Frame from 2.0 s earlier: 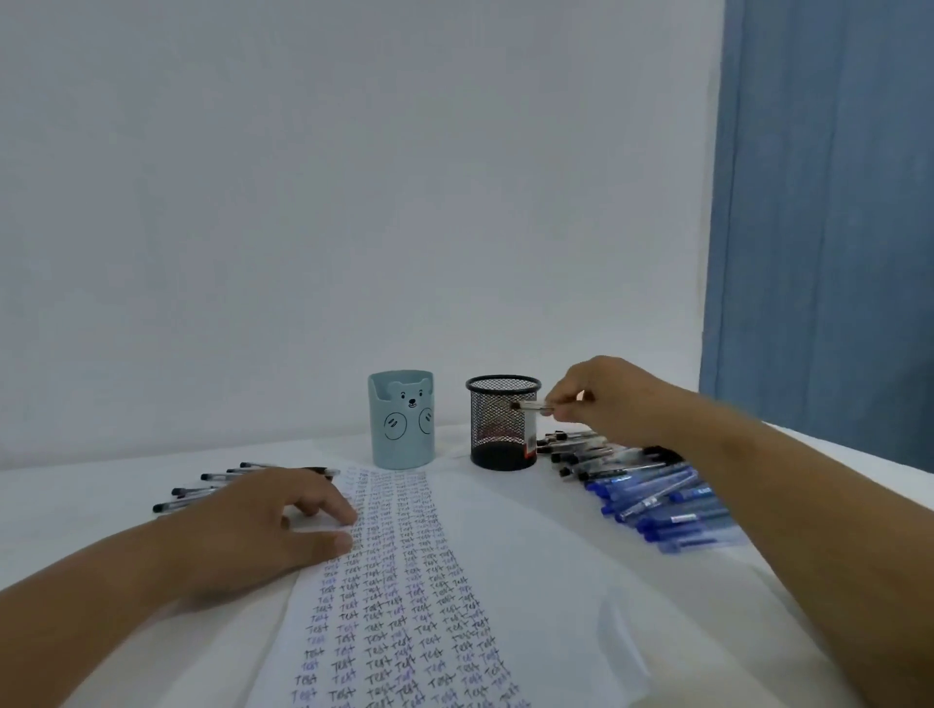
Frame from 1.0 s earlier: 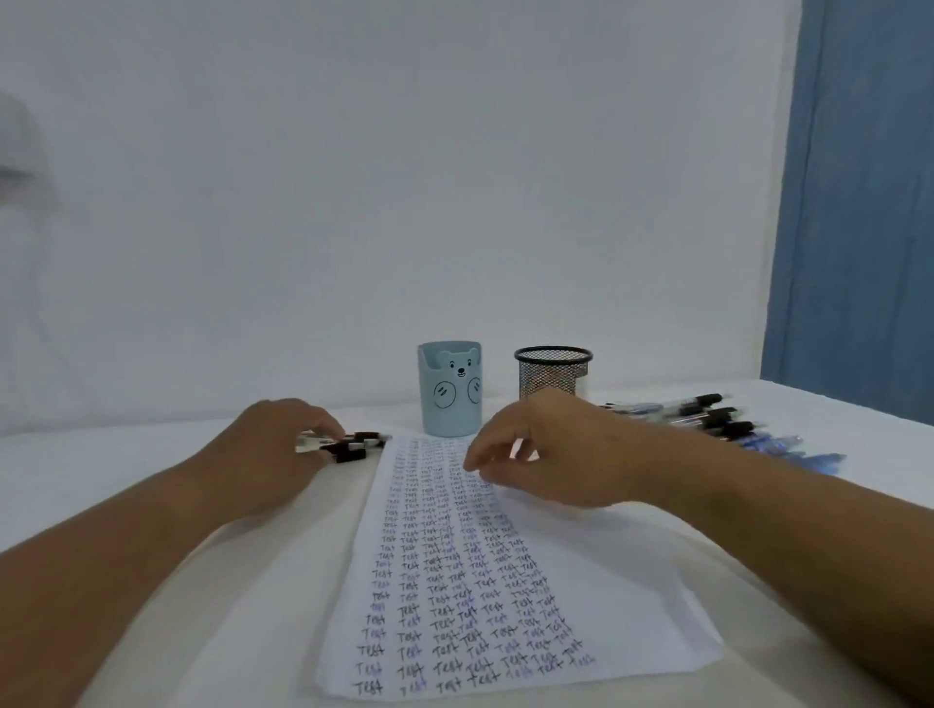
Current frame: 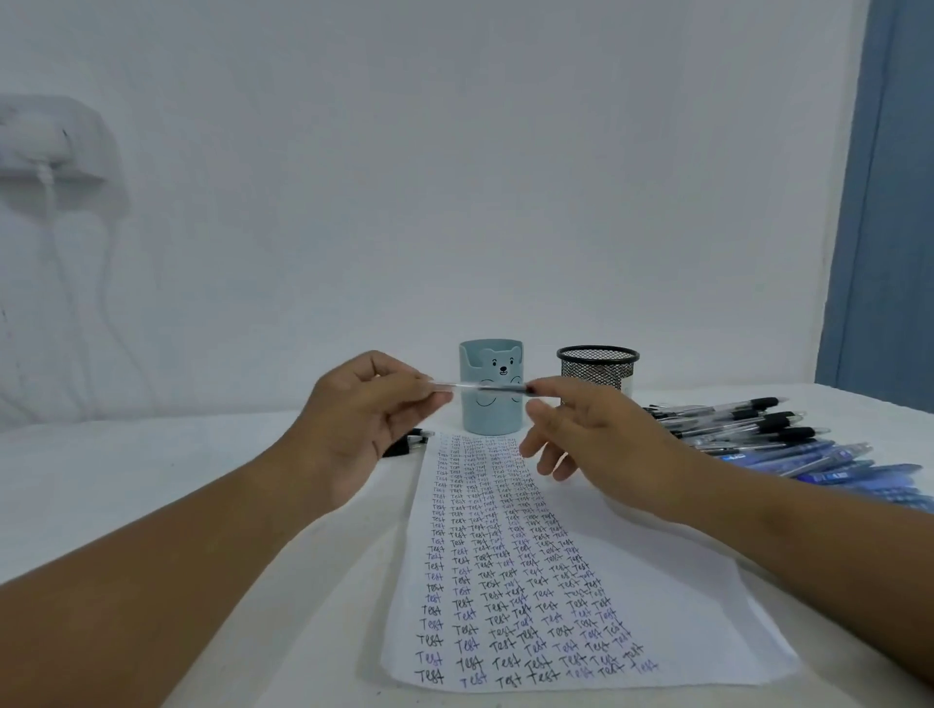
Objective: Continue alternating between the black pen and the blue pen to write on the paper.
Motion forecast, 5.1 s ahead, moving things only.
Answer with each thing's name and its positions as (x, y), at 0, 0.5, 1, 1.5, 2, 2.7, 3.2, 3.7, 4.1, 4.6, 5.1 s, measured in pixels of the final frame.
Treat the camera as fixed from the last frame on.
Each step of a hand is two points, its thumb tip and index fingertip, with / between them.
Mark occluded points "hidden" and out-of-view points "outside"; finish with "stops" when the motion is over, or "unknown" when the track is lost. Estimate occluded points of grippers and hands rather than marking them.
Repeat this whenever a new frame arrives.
clear pen with black grip: (464, 387) (506, 406) (510, 405) (574, 417) (636, 448) (723, 495) (707, 503) (708, 507) (713, 502) stops
left hand: (433, 389)/(417, 380) (475, 442)/(467, 435) (484, 441)/(473, 434) (520, 473)/(515, 440) (529, 506)/(516, 471) (529, 505)/(518, 469) (516, 504)/(512, 471) (517, 503)/(514, 470) (518, 503)/(515, 471) (518, 505)/(515, 471) (537, 516)/(524, 478)
right hand: (528, 408)/(514, 400) (565, 348)/(503, 399) (563, 352)/(501, 407) (517, 445)/(548, 439) (561, 490)/(587, 518) (605, 604)/(680, 591) (600, 598)/(684, 593) (602, 596)/(688, 593) (611, 594)/(694, 587) (619, 599)/(697, 590) (622, 600)/(699, 593)

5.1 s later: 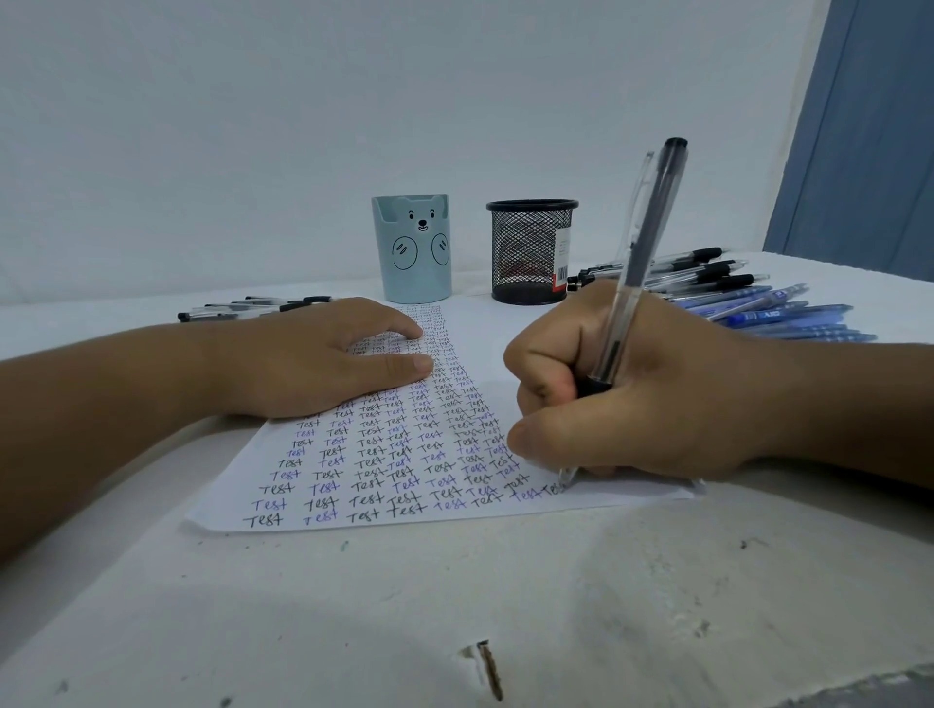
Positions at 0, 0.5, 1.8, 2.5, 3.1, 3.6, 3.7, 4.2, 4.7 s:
clear pen with black grip: (623, 309) (627, 307) (571, 212) (630, 264) hidden hidden hidden hidden hidden
clear pen with black grip: hidden hidden hidden hidden hidden (255, 309) (245, 303) (411, 315) (434, 271)
left hand: (431, 358)/(437, 335) (431, 354)/(435, 332) (442, 353)/(434, 327) (421, 321)/(422, 314) (285, 329)/(295, 317) (218, 315)/(277, 300) (210, 293)/(273, 287) (404, 292)/(412, 202) (333, 243)/(363, 253)
right hand: (516, 433)/(595, 412) (521, 429)/(604, 406) (552, 158)/(522, 246) (645, 261)/(615, 240) (593, 250)/(556, 227) (460, 300)/(430, 301) (464, 313)/(435, 306) (437, 300)/(442, 315) (489, 271)/(484, 294)

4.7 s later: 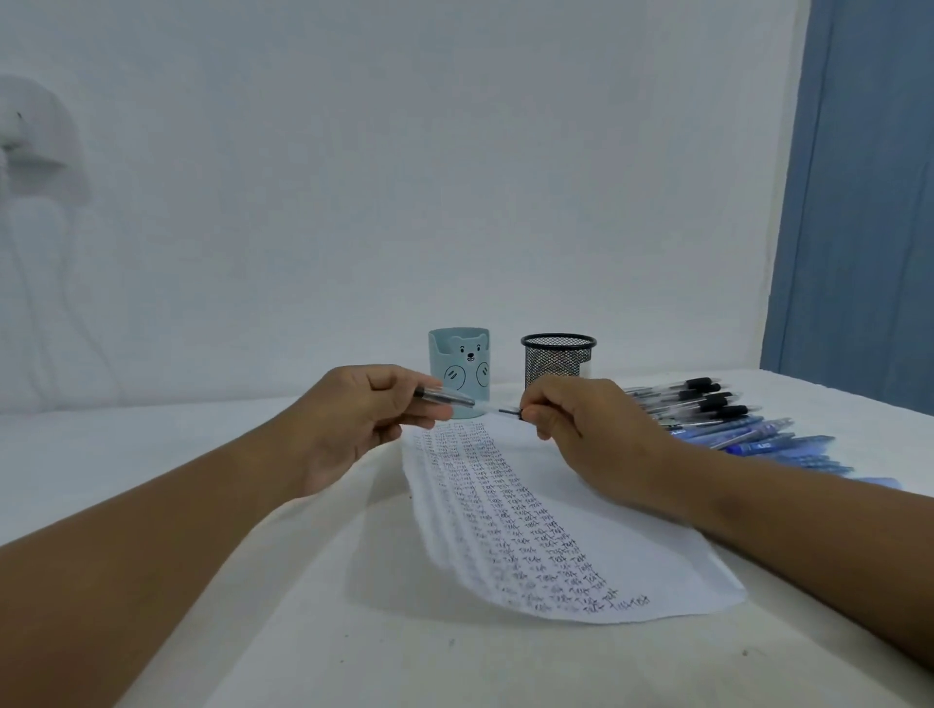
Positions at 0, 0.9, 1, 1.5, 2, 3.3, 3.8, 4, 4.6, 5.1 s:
clear pen with black grip: (489, 407) (578, 400) (603, 430) (646, 455) (646, 461) (651, 459) (654, 458) (652, 458) (644, 443) (608, 424)
left hand: (415, 387)/(436, 393) (491, 487)/(485, 449) stops
right hand: (531, 407)/(527, 426) (530, 432)/(532, 461) (531, 478)/(560, 493) (550, 542)/(613, 535) (564, 537)/(620, 539) (569, 541)/(629, 539) (572, 536)/(631, 537) (579, 541)/(634, 538) (553, 468)/(625, 525) (581, 391)/(578, 426)

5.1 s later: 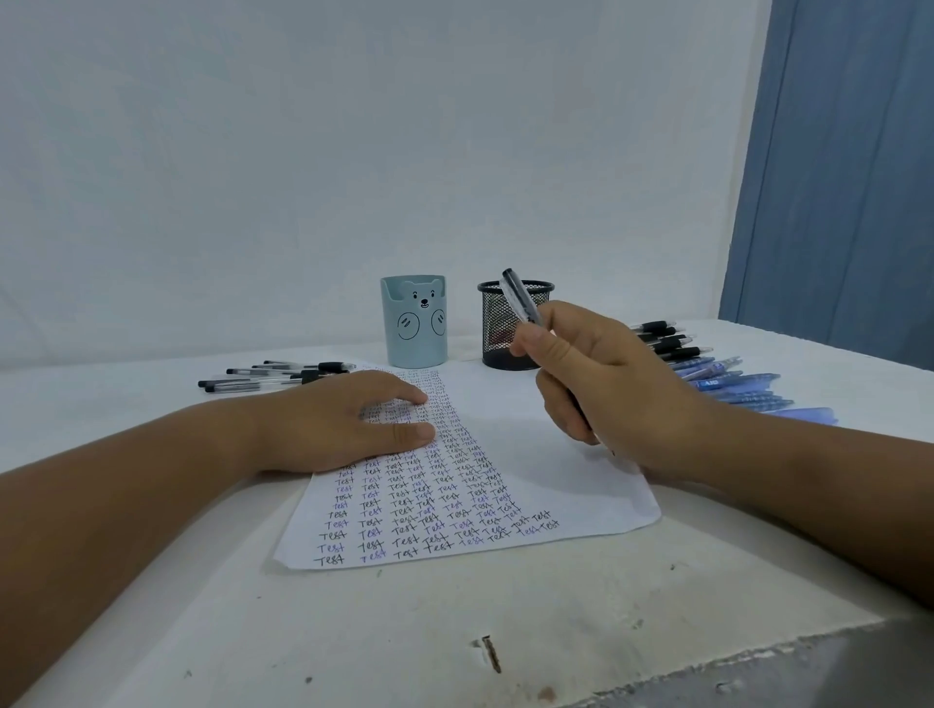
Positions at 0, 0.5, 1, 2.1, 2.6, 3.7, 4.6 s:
clear pen with black grip: (555, 358) (549, 347) (601, 282) (594, 348) hidden hidden hidden
clear pen with black grip: hidden hidden hidden hidden (275, 381) (421, 357) (448, 324)
left hand: (437, 429)/(436, 399) (435, 428)/(436, 397) (435, 428)/(437, 397) (419, 387)/(428, 374) (280, 381)/(297, 373) (379, 328)/(393, 336) (358, 270)/(410, 323)
right hand: (527, 323)/(525, 362) (526, 333)/(546, 363) (591, 295)/(577, 273) (580, 351)/(556, 351) (439, 409)/(423, 411) (477, 346)/(477, 368) (476, 359)/(489, 364)

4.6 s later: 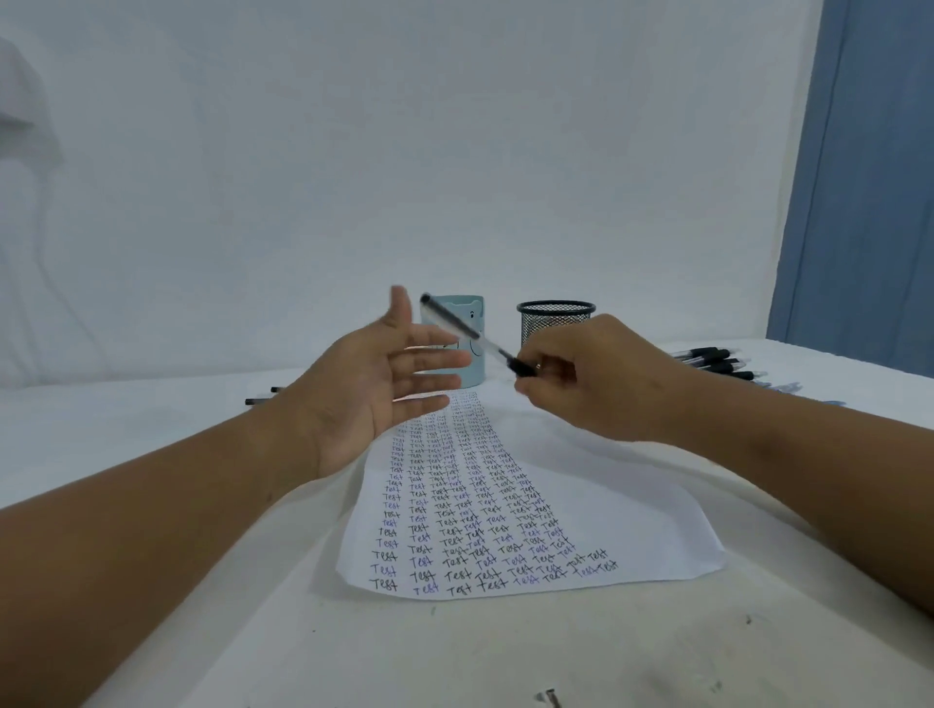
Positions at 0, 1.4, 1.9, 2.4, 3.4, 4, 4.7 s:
clear pen with black grip: (492, 347) (625, 419) (625, 418) (626, 414) (632, 387) (510, 375) (597, 344)
left hand: (408, 296)/(455, 346) (480, 457)/(479, 430) (482, 456)/(479, 428) (478, 455)/(478, 432) (478, 455)/(477, 429) (466, 412)/(463, 387) (460, 405)/(466, 372)
right hand: (520, 383)/(534, 388) (543, 490)/(611, 488) (551, 493)/(617, 489) (555, 488)/(617, 485) (529, 414)/(605, 471) (489, 378)/(507, 411) (594, 346)/(576, 340)

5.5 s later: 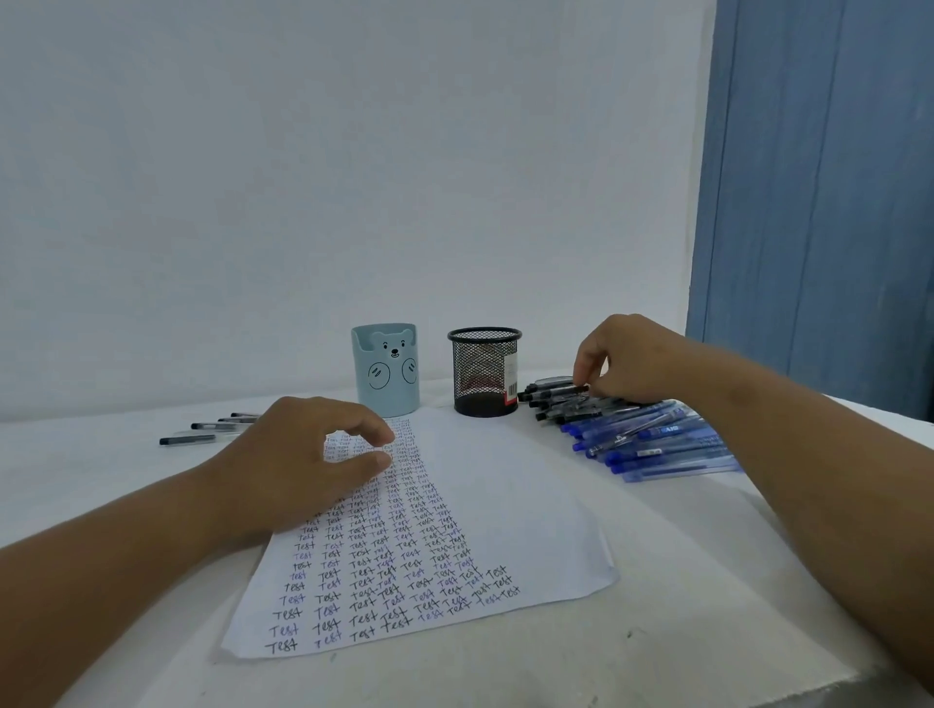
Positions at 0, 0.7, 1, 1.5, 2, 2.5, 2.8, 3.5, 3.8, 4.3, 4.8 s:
clear pen with black grip: hidden hidden (223, 450) (371, 412) (397, 392) (451, 347) (497, 397) (536, 444) stops
left hand: (388, 452)/(392, 438) (250, 433)/(261, 401) (227, 433)/(241, 442) (357, 416)/(369, 397) (307, 365)/(342, 378) (330, 359)/(370, 401) (387, 492)/(390, 464) stops
right hand: (599, 382)/(575, 386) (388, 453)/(371, 458) (403, 459)/(383, 457) (403, 429)/(397, 406) (441, 407)/(443, 429) (426, 417)/(434, 411) (450, 456)/(453, 451) (456, 515)/(512, 516) (450, 515)/(511, 516) (465, 512)/(517, 509) (471, 513)/(520, 509)

